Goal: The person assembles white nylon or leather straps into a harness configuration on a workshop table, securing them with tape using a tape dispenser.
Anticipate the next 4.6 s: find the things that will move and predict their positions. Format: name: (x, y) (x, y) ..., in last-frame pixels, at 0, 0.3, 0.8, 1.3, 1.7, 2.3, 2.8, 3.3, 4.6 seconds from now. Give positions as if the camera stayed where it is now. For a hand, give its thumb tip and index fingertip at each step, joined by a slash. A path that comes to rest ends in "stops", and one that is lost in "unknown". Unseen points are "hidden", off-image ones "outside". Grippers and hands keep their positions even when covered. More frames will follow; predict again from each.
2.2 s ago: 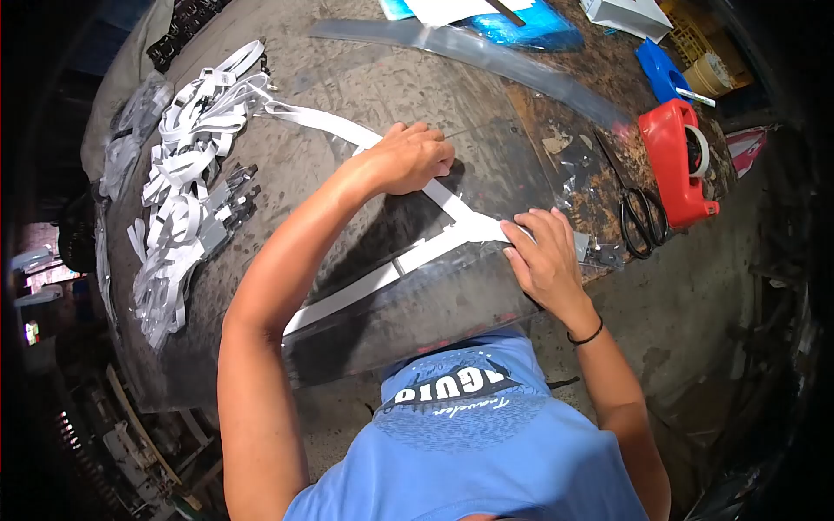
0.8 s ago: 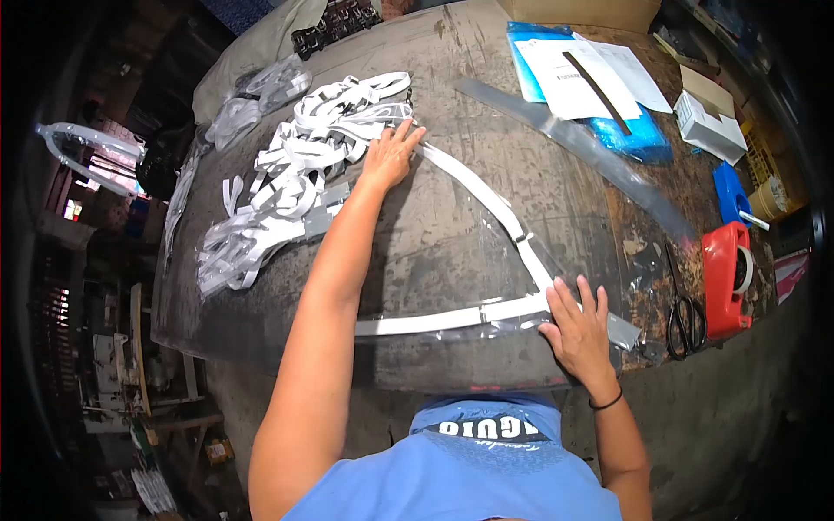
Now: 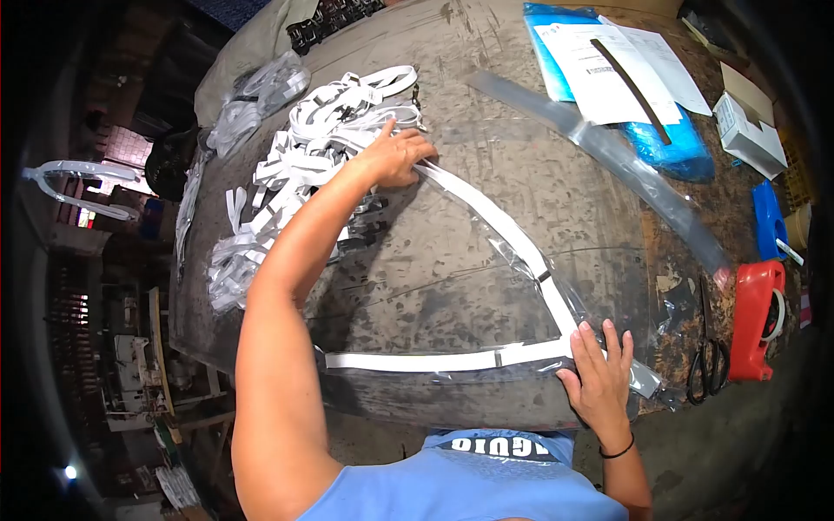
small piece of clear tape: hidden hidden hidden hidden hidden hidden (767, 348) (767, 373) (741, 409)
left hand: (409, 178)/(430, 158) (387, 161)/(394, 148) (366, 102)/(374, 98) (447, 187)/(435, 156) (465, 188)/(451, 154) (538, 395)/(538, 393) (556, 418)/(550, 416) stops

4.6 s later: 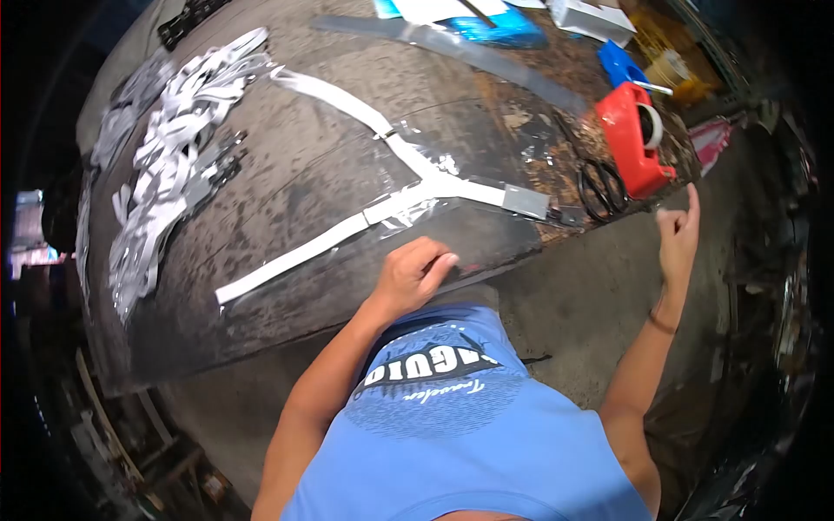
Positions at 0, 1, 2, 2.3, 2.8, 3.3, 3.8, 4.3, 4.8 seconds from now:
small piece of clear tape: (661, 211) (464, 242) (485, 152) (473, 144) (451, 145) (425, 139) (417, 145) (425, 152) (438, 145)
left hand: (449, 258)/(444, 257) (444, 245)/(449, 230) (416, 199)/(406, 181) (448, 228)/(441, 193) stops
right hand: (659, 215)/(679, 186) (467, 242)/(468, 241) (485, 192)/(486, 150) (488, 187)/(476, 143) (473, 184)/(449, 143) (447, 173)/(422, 136) (437, 186)/(413, 144) (447, 184)/(422, 149) (461, 182)/(439, 143)

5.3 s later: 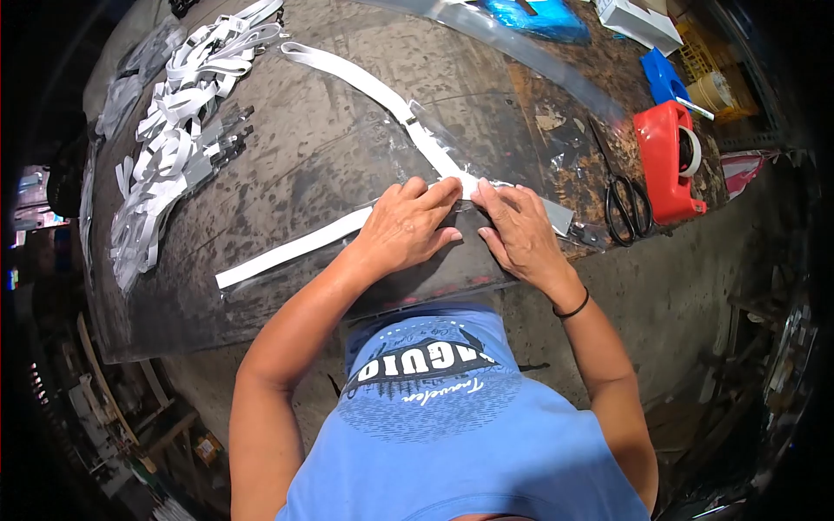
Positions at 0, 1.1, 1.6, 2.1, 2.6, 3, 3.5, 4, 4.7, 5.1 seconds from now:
small piece of clear tape: (482, 184) (487, 179) (486, 177) (485, 178) (494, 137) (487, 179) (469, 181) (467, 179) hidden hidden
left hand: (452, 237)/(452, 200) (458, 192)/(462, 177) (457, 193)/(456, 185) (456, 199)/(455, 194) (445, 209)/(459, 190) (443, 208)/(459, 189) (442, 208)/(459, 190) (441, 208)/(460, 187) (446, 207)/(467, 189) (445, 203)/(467, 188)
right hand: (486, 231)/(481, 182) (485, 231)/(484, 177) (486, 230)/(485, 176) (485, 230)/(484, 176) (502, 187)/(491, 133) (492, 180)/(492, 174) (473, 185)/(484, 180) (475, 188)/(480, 182) (460, 198)/(470, 184) (471, 192)/(482, 170)

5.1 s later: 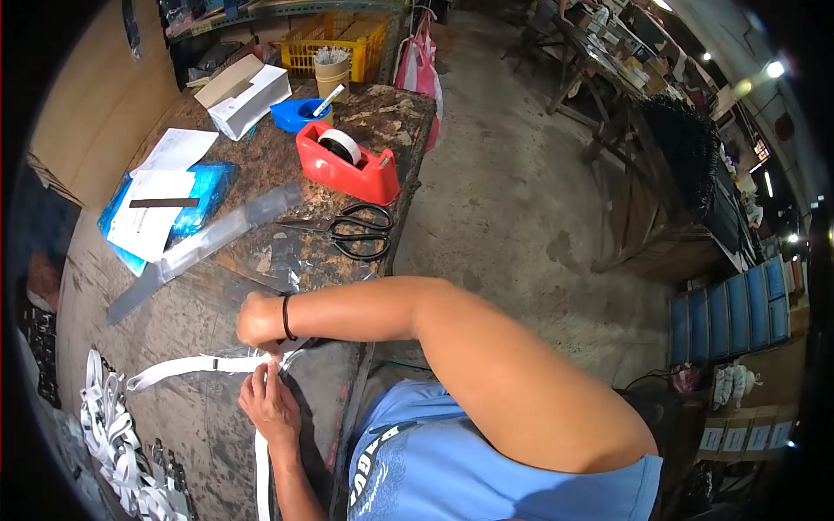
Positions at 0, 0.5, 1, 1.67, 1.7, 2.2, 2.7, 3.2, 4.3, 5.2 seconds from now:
small piece of clear tape: hidden hidden hidden hidden hidden hidden (374, 148) (392, 157) (287, 363) (281, 381)
left hand: (276, 382)/(271, 362) (276, 384)/(272, 363) (278, 385)/(270, 365) (285, 379)/(270, 361) (286, 379)/(270, 360) (296, 377)/(276, 356) (313, 387)/(271, 368) (343, 396)/(323, 382) (330, 402)/(321, 389) (282, 413)/(268, 399)
right hand: (282, 356)/(273, 336) (283, 355)/(271, 332) (270, 351)/(269, 323) (257, 312)/(259, 304) (255, 298)/(257, 294) (392, 133)/(398, 140) (371, 151)/(376, 146) (388, 162)/(392, 135) (348, 401)/(285, 364) (281, 378)/(280, 371)

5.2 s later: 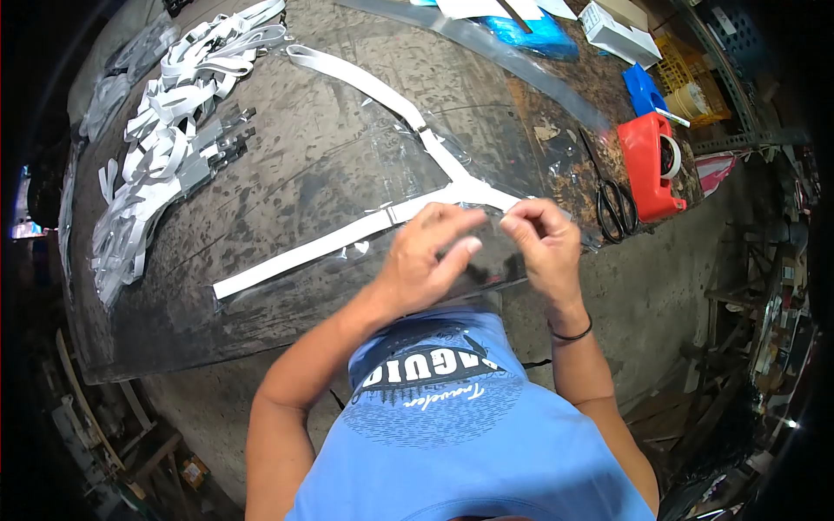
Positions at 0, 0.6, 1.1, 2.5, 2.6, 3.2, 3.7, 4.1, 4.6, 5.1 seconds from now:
white Y-shaped strap harness in clear plastic: (467, 189) (458, 187) (454, 190) (459, 185) (456, 183) (465, 191) (466, 184) (443, 196) (419, 147) (401, 215)
small piece of clear tape: (499, 221) (465, 176) (457, 181) hidden hidden hidden hidden hidden hidden hidden
left hand: (468, 241)/(475, 218) (439, 189)/(450, 179) (438, 191)/(444, 181) (489, 235)/(484, 167) (489, 222)/(484, 159) (298, 63)/(316, 44) (232, 152)/(228, 137) (257, 290)/(252, 265) (220, 237)/(225, 222) (214, 319)/(209, 271)
right hand: (506, 219)/(509, 215) (471, 175)/(474, 173) (464, 181)/(467, 180) (599, 168)/(606, 152) (586, 165)/(587, 153) (472, 193)/(489, 164) (472, 193)/(483, 175) (467, 196)/(475, 182) (470, 137)/(462, 126) (420, 227)/(409, 203)

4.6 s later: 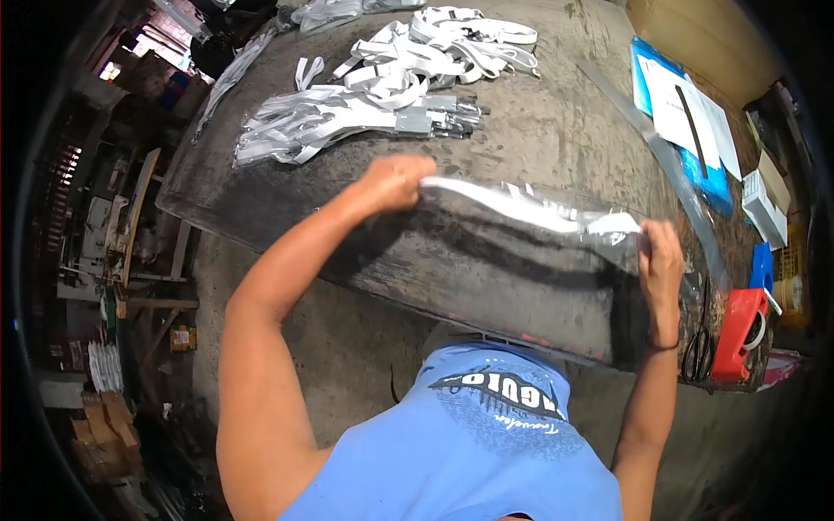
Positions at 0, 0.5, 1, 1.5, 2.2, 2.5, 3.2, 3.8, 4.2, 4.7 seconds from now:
white Y-shaped strap harness in clear plastic: (610, 225) (567, 267) (572, 268) (593, 264) (611, 273) (611, 273) (612, 272) (618, 277) (607, 272) (604, 273)
left hand: (414, 187)/(427, 178) (359, 242)/(385, 205) (365, 201)/(361, 187) (430, 75)/(462, 53) (596, 275)/(609, 265) (602, 279)/(614, 266) (607, 277)/(611, 274) (608, 276)/(615, 271) (571, 196)/(586, 180) (526, 150)/(531, 135)
right hand: (646, 240)/(646, 229) (577, 284)/(583, 261) (600, 297)/(616, 267) (618, 302)/(636, 287) (633, 310)/(643, 296) (620, 301)/(629, 288) (617, 288)/(621, 284) (622, 292)/(631, 277) (615, 283)/(620, 285) (617, 284)/(621, 287)

